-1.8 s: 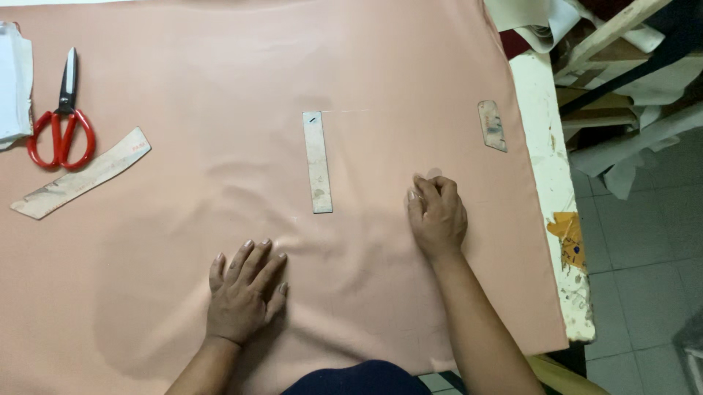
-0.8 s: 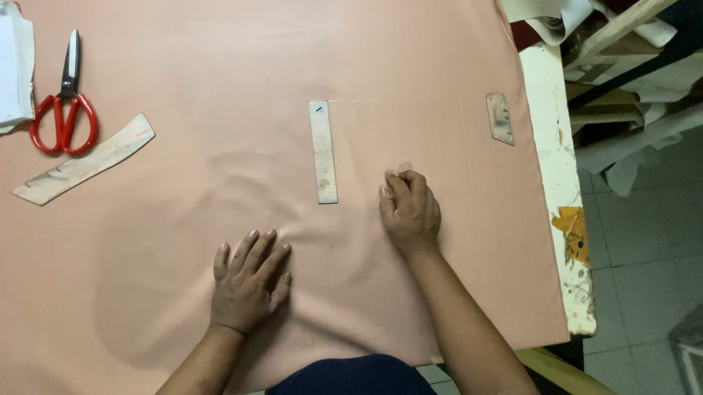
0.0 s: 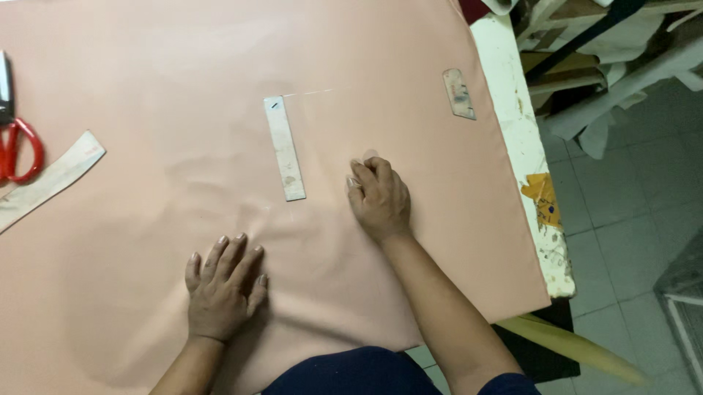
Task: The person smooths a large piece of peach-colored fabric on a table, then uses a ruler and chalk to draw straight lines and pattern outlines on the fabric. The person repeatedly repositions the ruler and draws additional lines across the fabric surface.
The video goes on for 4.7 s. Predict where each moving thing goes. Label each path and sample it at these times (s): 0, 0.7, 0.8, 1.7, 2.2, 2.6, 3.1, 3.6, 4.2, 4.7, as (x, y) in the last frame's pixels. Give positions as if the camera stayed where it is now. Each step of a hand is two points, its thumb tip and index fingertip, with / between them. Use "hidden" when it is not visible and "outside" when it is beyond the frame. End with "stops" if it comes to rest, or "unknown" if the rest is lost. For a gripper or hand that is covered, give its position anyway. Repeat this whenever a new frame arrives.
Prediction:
straight cardboard ruler strip: (285, 148) (285, 148) (285, 148) (285, 148) (285, 148) (285, 148) (285, 148) (268, 151) stops
left hand: (263, 277)/(256, 246) (262, 277)/(257, 246) (261, 277)/(256, 246) (264, 276)/(257, 246) (267, 277)/(260, 246) (267, 277)/(260, 244) (260, 253)/(256, 233) (267, 202)/(260, 157) stops
right hand: (352, 183)/(354, 164) (351, 181)/(356, 164) (350, 182)/(356, 164) (313, 192)/(314, 173) (315, 195)/(315, 176) (316, 195)/(316, 176) (309, 196)/(309, 175) (301, 196)/(289, 179) stops

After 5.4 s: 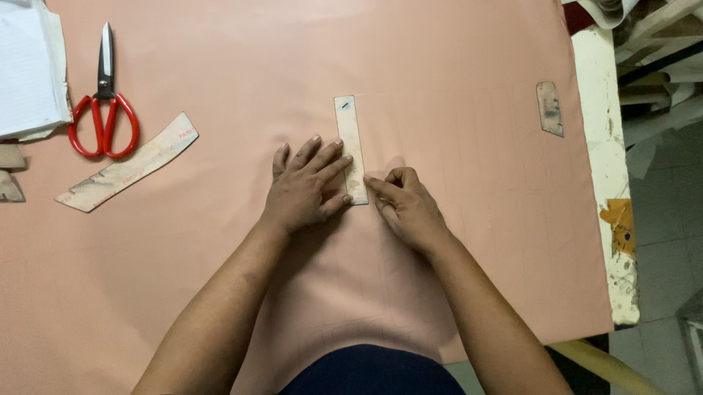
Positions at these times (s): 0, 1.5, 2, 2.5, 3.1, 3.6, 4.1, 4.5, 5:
straight cardboard ruler strip: (350, 150) (355, 147) (350, 148) (350, 147) (348, 148) (348, 148) (305, 133) stops
thin yellow marking pen: (386, 200) (351, 179) (340, 86) (373, 81) (374, 202) (403, 204) (387, 213) (378, 204) (379, 204)
left hand: (349, 201)/(346, 157) (378, 222)/(378, 215) (370, 209)/(360, 177) (362, 203)/(360, 189) (344, 194)/(357, 181) (349, 200)/(361, 185) (313, 202)/(314, 179) stops
right hand: (377, 200)/(367, 182) (340, 180)/(347, 181) (332, 83)/(337, 84) (372, 73)/(372, 79) (372, 203)/(369, 201) (400, 198)/(394, 203) (368, 210)/(365, 205) stops

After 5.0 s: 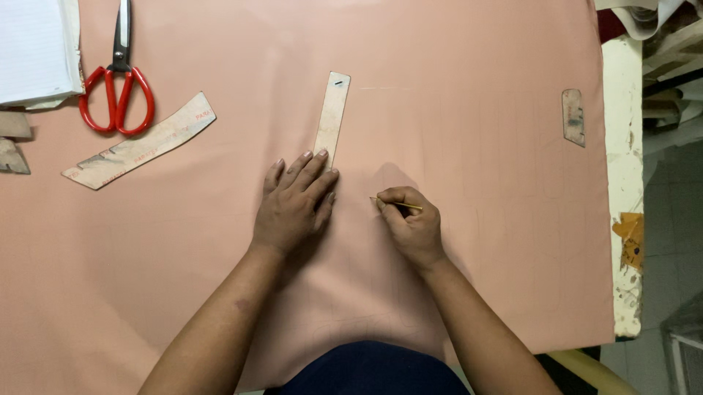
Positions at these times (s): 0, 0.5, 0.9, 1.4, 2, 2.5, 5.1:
large peach-colored fabric sheet: (305, 177) (305, 177) (305, 177) (305, 177) (317, 185) (336, 192) (273, 220)
thin yellow marking pen: (398, 203) (397, 205) (487, 273) (594, 367) (569, 331) hidden hidden
left hand: (332, 194)/(333, 172) (331, 194)/(332, 172) (331, 199)/(328, 180) (396, 336)/(400, 294) (386, 324)/(392, 292) (379, 316)/(384, 288) (358, 307)/(349, 269)
right hand: (382, 204)/(381, 200) (383, 206)/(382, 202) (480, 278)/(470, 263) (588, 354)/(585, 348) (560, 327)/(547, 319) (565, 379)/(563, 381) (663, 315)/(655, 304)

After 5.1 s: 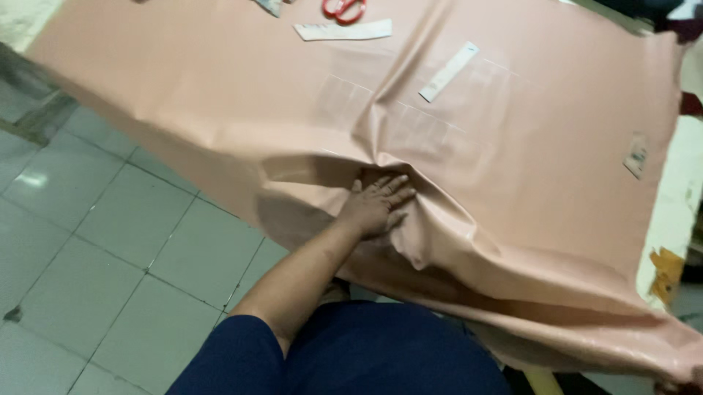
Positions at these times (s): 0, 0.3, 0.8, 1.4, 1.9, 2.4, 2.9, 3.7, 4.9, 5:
large peach-colored fabric sheet: (368, 143) (385, 138) (394, 130) (396, 126) (404, 126) (417, 127) (428, 128) (423, 125) (420, 146) (417, 148)
thin yellow marking pen: hidden outside outside (626, 393) (632, 390) outside hidden hidden outside outside
left hand: (405, 215)/(411, 189) (410, 189)/(415, 163) (408, 164)/(412, 140) (407, 163)/(411, 136) (403, 163)/(407, 136) (398, 162)/(403, 136) (402, 162)/(405, 136) (401, 166)/(404, 139) (369, 263)/(388, 241) (368, 256)/(384, 244)
right hand: (682, 367)/(675, 360) outside (692, 340)/outside (604, 380)/(617, 373) (625, 375)/(627, 374) outside outside outside outside outside

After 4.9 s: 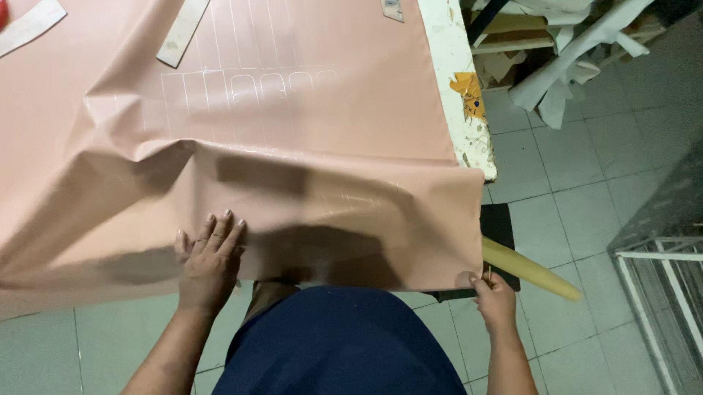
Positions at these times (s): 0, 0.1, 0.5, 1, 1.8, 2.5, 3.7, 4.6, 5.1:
large peach-colored fabric sheet: (203, 121) (202, 124) (196, 131) (165, 132) (112, 122) (75, 118) (35, 107) outside outside
thin yellow marking pen: (489, 275) (484, 280) (486, 263) (361, 196) (297, 203) (183, 198) hidden hidden (236, 117)
left hand: (239, 251)/(240, 222) (230, 247)/(237, 228) (222, 237)/(226, 231) (210, 249)/(217, 244) (191, 262)/(185, 245) (4, 268)/outside (31, 256)/(30, 251) outside outside
right hand: (473, 275)/(474, 284) (469, 281)/(470, 288) (472, 265)/(473, 264) (356, 201)/(355, 180) (296, 212)/(294, 198) (187, 210)/(176, 197) (112, 209)/(101, 203) (179, 132)/(183, 120) (233, 121)/(233, 111)

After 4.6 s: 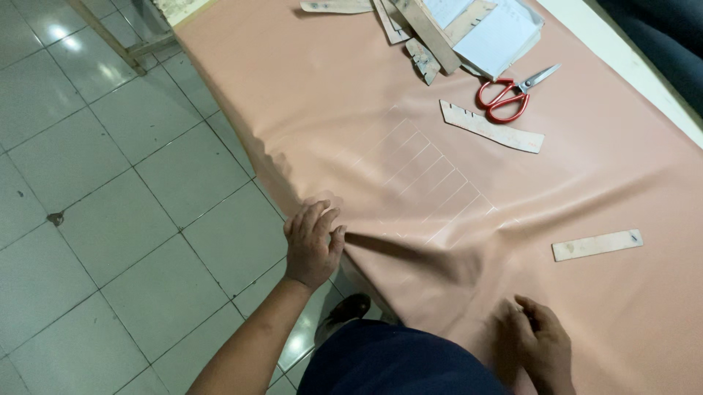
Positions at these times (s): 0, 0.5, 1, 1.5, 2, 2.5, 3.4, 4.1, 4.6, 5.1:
large peach-colored fabric sheet: (467, 203) (472, 202) (472, 202) (472, 200) (473, 201) (473, 199) (476, 202) (519, 241) (532, 251) (522, 247)
thin yellow marking pen: hidden (551, 343) (553, 343) (554, 343) (552, 344) (553, 344) (555, 343) (612, 391) outside outside
left hand: (344, 229)/(337, 211) (331, 216)/(324, 195) (312, 174)/(299, 155) (285, 140)/(269, 121) (283, 138)/(266, 120) (279, 131)/(247, 97) (301, 138)/(265, 101) (506, 275)/(524, 242) (516, 198)/(524, 169) (542, 237)/(564, 218)
right hand: (514, 310)/(520, 300) (547, 342)/(554, 336) (549, 341)/(553, 335) (552, 343)/(557, 337) (549, 343)/(553, 336) (551, 344)/(550, 340) (547, 339)/(556, 332) (602, 389)/(621, 384) outside outside

